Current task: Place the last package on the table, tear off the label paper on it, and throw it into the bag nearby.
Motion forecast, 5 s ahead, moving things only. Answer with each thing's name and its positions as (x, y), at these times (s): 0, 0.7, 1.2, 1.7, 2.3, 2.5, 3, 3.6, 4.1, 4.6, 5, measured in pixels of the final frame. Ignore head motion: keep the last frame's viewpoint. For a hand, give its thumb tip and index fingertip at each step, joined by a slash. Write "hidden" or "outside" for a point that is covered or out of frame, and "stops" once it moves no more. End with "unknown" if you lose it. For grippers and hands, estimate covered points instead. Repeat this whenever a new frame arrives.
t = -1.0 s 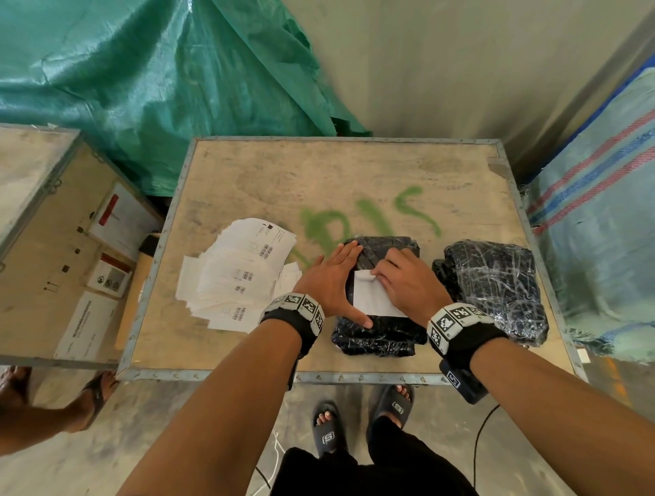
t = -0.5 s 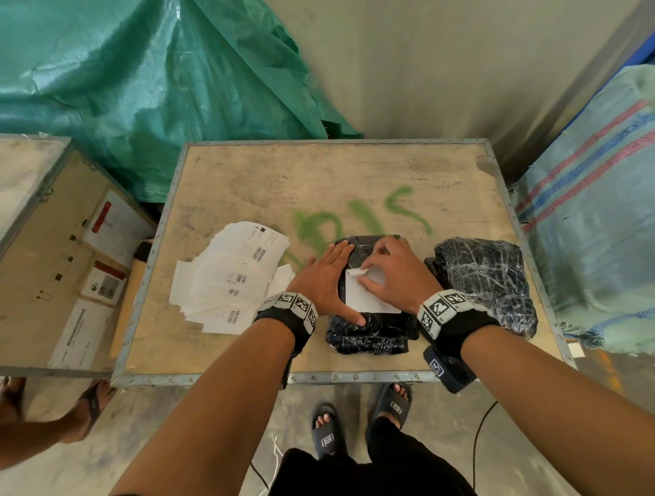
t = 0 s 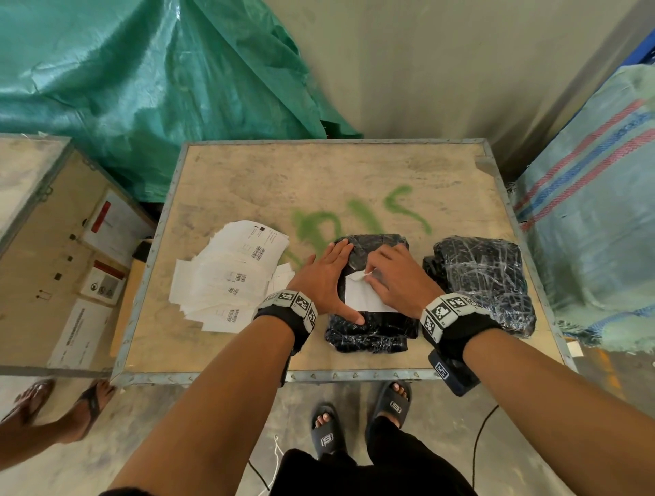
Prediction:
white paper label: (365, 295) (363, 296) (366, 296) (367, 298) (372, 298) (374, 296) (380, 294) (386, 292) (388, 292) (386, 291) (392, 292)
left hand: (363, 321)/(350, 243) (364, 321)/(349, 243) (362, 322)/(353, 245) (357, 332)/(352, 245) (358, 332)/(353, 246) (357, 332)/(353, 246) (357, 333)/(352, 246) (376, 324)/(365, 246) stops
right hand: (366, 275)/(370, 273) (362, 281)/(362, 278) (363, 288)/(367, 280) (357, 291)/(348, 283) (372, 291)/(368, 293) (375, 292)/(373, 296) (368, 299)/(382, 293) (376, 296)/(364, 268) (389, 285)/(373, 265) (380, 287)/(385, 280) (394, 281)/(393, 278)

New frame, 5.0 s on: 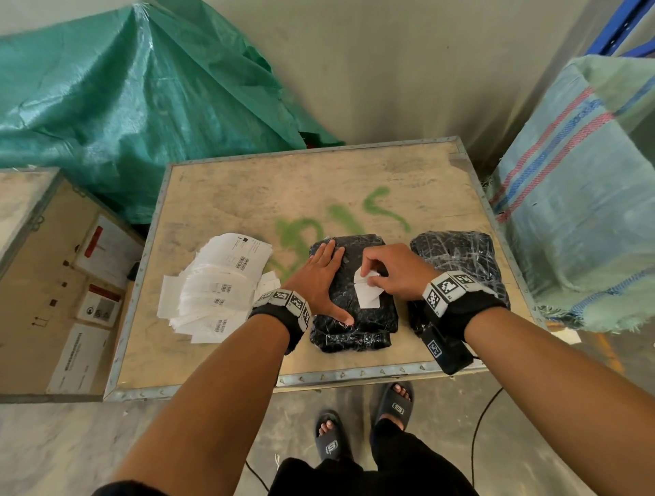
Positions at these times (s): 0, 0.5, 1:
left hand: (353, 322)/(341, 245) (351, 322)/(340, 246) (362, 326)/(357, 249)
right hand: (369, 278)/(367, 275) (387, 280)/(361, 267) (376, 282)/(370, 272)

